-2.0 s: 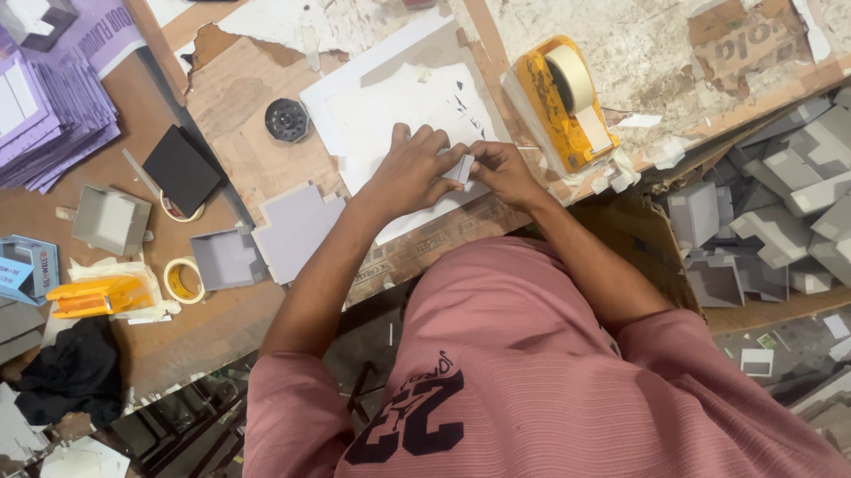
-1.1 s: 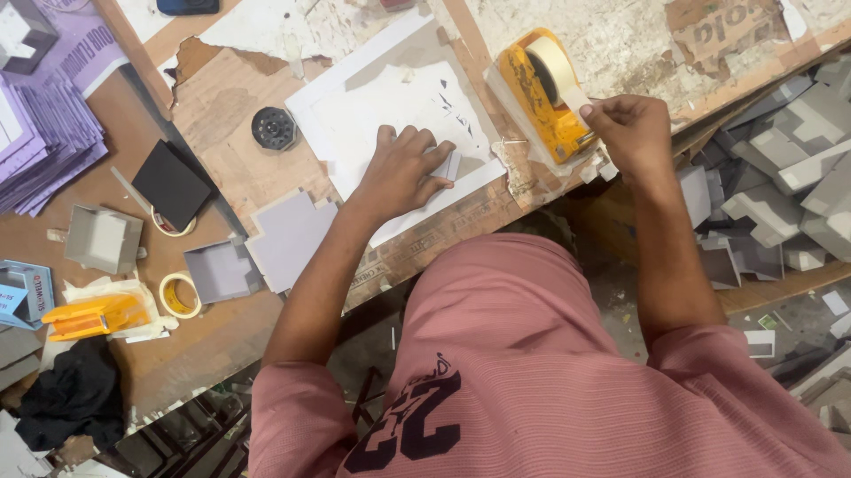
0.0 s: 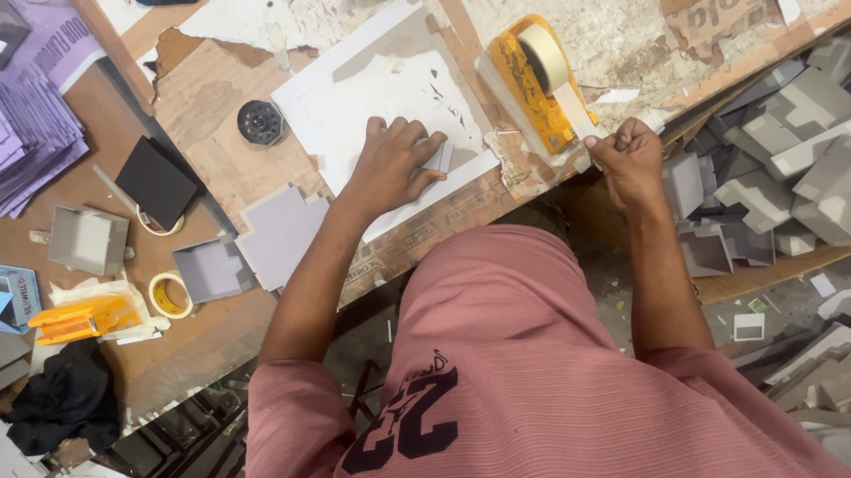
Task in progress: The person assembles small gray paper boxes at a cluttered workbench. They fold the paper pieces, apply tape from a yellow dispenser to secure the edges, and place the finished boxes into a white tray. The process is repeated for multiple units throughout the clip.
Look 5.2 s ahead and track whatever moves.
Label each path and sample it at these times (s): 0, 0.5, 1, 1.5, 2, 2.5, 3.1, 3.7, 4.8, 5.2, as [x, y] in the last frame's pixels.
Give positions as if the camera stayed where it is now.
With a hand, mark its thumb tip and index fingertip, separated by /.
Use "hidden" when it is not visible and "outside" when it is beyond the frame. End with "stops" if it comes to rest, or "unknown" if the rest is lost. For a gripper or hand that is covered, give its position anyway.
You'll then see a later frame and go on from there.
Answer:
small gray paper box: [440, 158] [437, 159] [444, 157] [441, 160] [440, 160] [439, 161] [443, 159] [440, 163] [439, 161] [424, 140]
strip of masking tape: [585, 130] [638, 135] [472, 146] [465, 131] [464, 129] [464, 129] [461, 156] [452, 158] [446, 157] hidden
left hand: [443, 180]/[442, 141] [443, 181]/[441, 140] [443, 179]/[444, 141] [444, 180]/[448, 137] [445, 182]/[447, 137] [443, 181]/[445, 140] [445, 181]/[448, 139] [447, 184]/[446, 143] [446, 184]/[445, 134] [440, 192]/[441, 163]
right hand: [592, 141]/[623, 141] [629, 139]/[651, 143] [471, 155]/[485, 123] [450, 149]/[461, 108] [449, 149]/[460, 108] [451, 149]/[461, 108] [469, 155]/[472, 117] [455, 158]/[465, 126] [451, 159]/[448, 154] [459, 149]/[465, 128]

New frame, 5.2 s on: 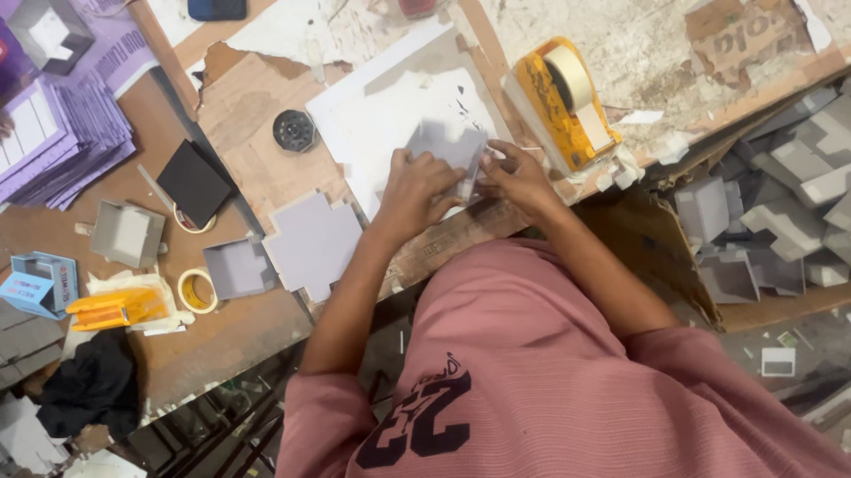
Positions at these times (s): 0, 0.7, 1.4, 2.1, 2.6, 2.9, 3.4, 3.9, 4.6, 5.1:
small gray paper box: [448, 151] [453, 171] [457, 172] [458, 172] [458, 169] [457, 169] [457, 168] [455, 166] [450, 172] [449, 174]
strip of masking tape: hidden hidden hidden [597, 130] [597, 127] [593, 121] [601, 133] [628, 161] [467, 162] [458, 163]
left hand: [462, 201]/[464, 173] [452, 193]/[447, 157] [458, 189]/[457, 158] [459, 188]/[457, 159] [459, 186]/[457, 158] [457, 185]/[456, 157] [458, 184]/[455, 156] [457, 185]/[454, 157] stops
right hand: [482, 161]/[488, 141] [471, 183]/[460, 158] [467, 189]/[463, 158] [466, 187]/[463, 160] [604, 132]/[620, 125] [597, 126]/[600, 132] [610, 143]/[639, 140] [643, 161]/[657, 167] [468, 164]/[480, 139] [457, 166]/[477, 144]

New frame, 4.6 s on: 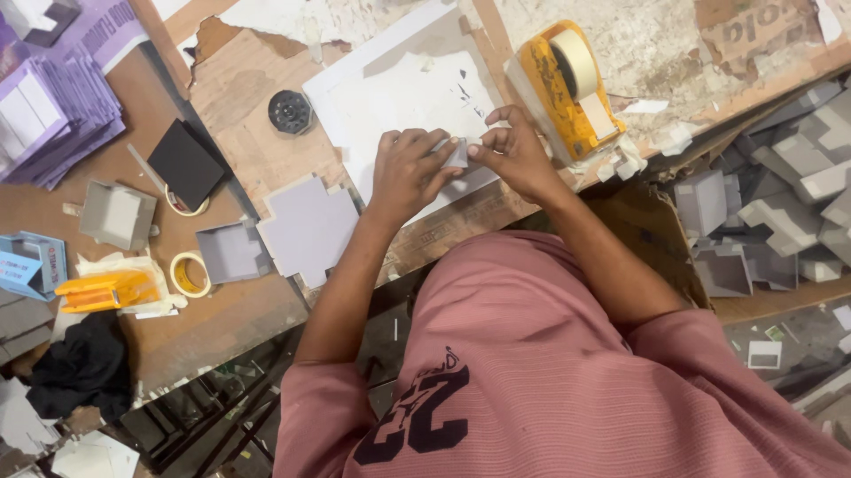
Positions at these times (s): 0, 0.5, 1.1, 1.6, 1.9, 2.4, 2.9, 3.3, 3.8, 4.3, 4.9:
small gray paper box: [455, 155] [454, 158] [458, 153] [456, 154] [454, 150] [451, 184] [469, 155] [485, 161] stops
left hand: [461, 173]/[454, 141] [461, 172]/[454, 136] [465, 170]/[452, 135] [466, 169]/[453, 132] [464, 166]/[451, 130] [456, 148]/[412, 121] [479, 195]/[494, 152] [490, 180]/[492, 140] [495, 186]/[492, 147] [496, 183]/[492, 147] [492, 180]/[487, 145]
right hand: [473, 148]/[486, 122] [461, 150]/[483, 127] [472, 128]/[481, 123] [469, 151]/[476, 160] [472, 142]/[472, 162] [468, 225]/[464, 190] [491, 185]/[493, 180] [496, 162]/[489, 151] [497, 167]/[488, 161] [547, 122]/[553, 107] [616, 110]/[619, 121]

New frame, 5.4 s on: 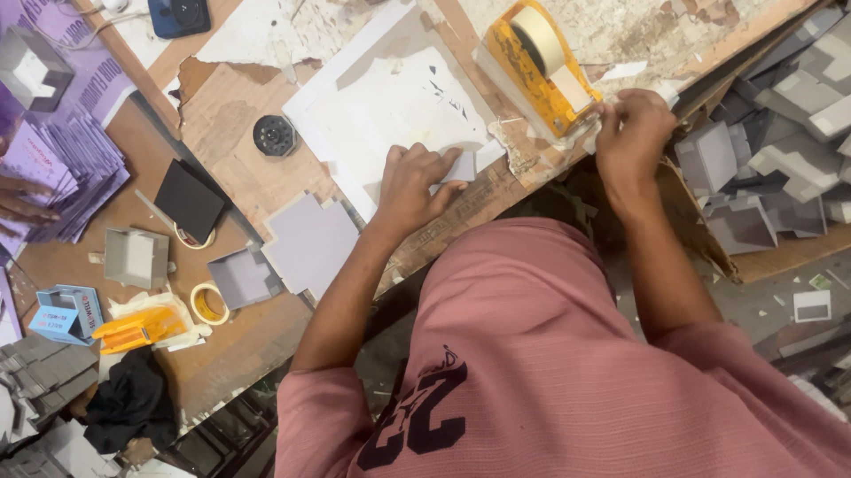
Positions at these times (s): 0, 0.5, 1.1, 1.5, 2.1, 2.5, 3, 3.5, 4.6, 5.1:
small gray paper box: [460, 167] [459, 167] [461, 169] [460, 170] [461, 174] [460, 174] [461, 172] [458, 171] [768, 73] hidden
strip of masking tape: [592, 105] [638, 135] [480, 153] [477, 159] [470, 167] [468, 168] [468, 167] [467, 166] [776, 94] hidden
left hand: [465, 184]/[456, 149] [466, 188]/[458, 153] [468, 187]/[460, 151] [467, 189]/[459, 153] [466, 192]/[460, 150] [467, 192]/[460, 150] [466, 192]/[460, 150] [468, 192]/[462, 149] [425, 151]/[438, 149] [318, 206]/[273, 198]
right hand: [609, 106]/[611, 115] [646, 135]/[660, 140] [482, 164]/[480, 123] [479, 172]/[475, 134] [473, 151]/[476, 172] [473, 173]/[467, 164] [476, 167]/[467, 160] [478, 154]/[469, 161] [823, 117]/[819, 94] [824, 97]/[833, 88]

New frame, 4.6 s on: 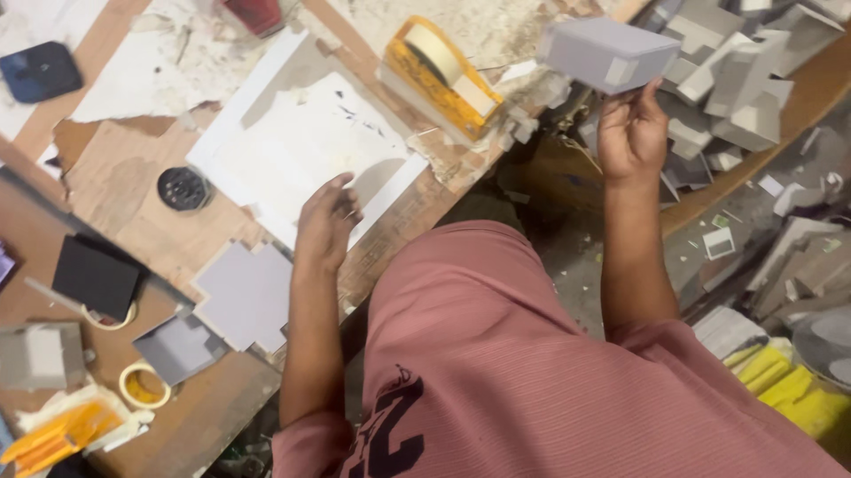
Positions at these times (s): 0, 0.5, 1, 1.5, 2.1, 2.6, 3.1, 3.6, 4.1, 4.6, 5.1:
gray paper box blank: [246, 295] [246, 295] [232, 309] [234, 303] [285, 196] [306, 181] [311, 201] [325, 172] stops
left hand: [337, 184]/[350, 179] [240, 264]/[187, 269] [253, 309]/[183, 339] [231, 314]/[224, 309] [279, 211]/[253, 188] [295, 198]/[278, 171] [331, 216]/[286, 184] [334, 185]/[315, 154] [338, 183]/[315, 150] stops
right hand: [659, 83]/[650, 66] [655, 67]/[660, 59] [321, 257]/[309, 241] [276, 269]/[274, 254] [325, 173]/[290, 123] [340, 154]/[310, 144] [355, 175]/[319, 161] [367, 175]/[325, 144] [361, 177]/[325, 146] [368, 185]/[337, 147] [456, 88]/[468, 93]

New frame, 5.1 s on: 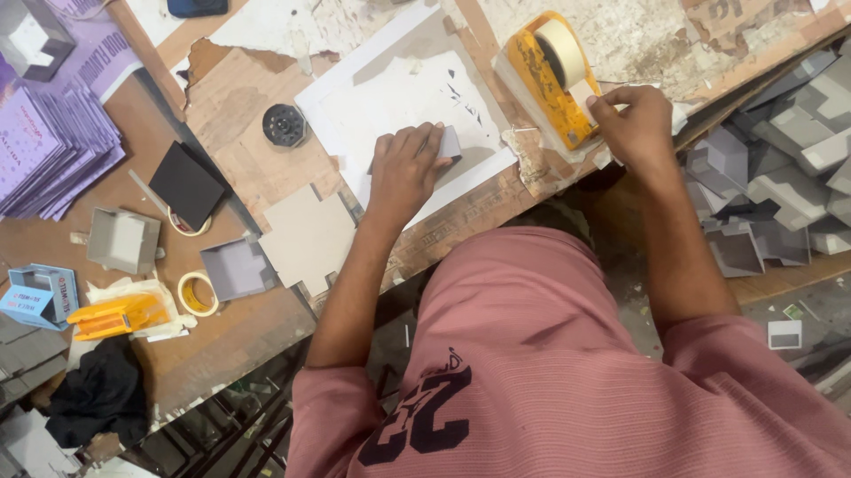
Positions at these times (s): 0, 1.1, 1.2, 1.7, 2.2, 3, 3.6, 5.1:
gray paper box blank: [444, 145] [447, 144] [445, 152] [446, 146] [446, 148] [443, 149] [445, 150] [454, 164]
strip of masking tape: [585, 97] [642, 131] [664, 140] [474, 132] [457, 140] [450, 142] [452, 142] hidden
left hand: [449, 162]/[440, 126] [449, 163]/[440, 129] [450, 160]/[439, 126] [449, 163]/[440, 129] [451, 165]/[440, 130] [451, 166]/[437, 131] [451, 166]/[438, 131] [461, 194]/[461, 143]
right hand: [591, 101]/[600, 109] [647, 137]/[665, 144] [662, 135]/[685, 141] [470, 140]/[478, 119] [456, 145]/[466, 121] [456, 148]/[468, 132] [453, 143]/[463, 133] [483, 181]/[479, 182]

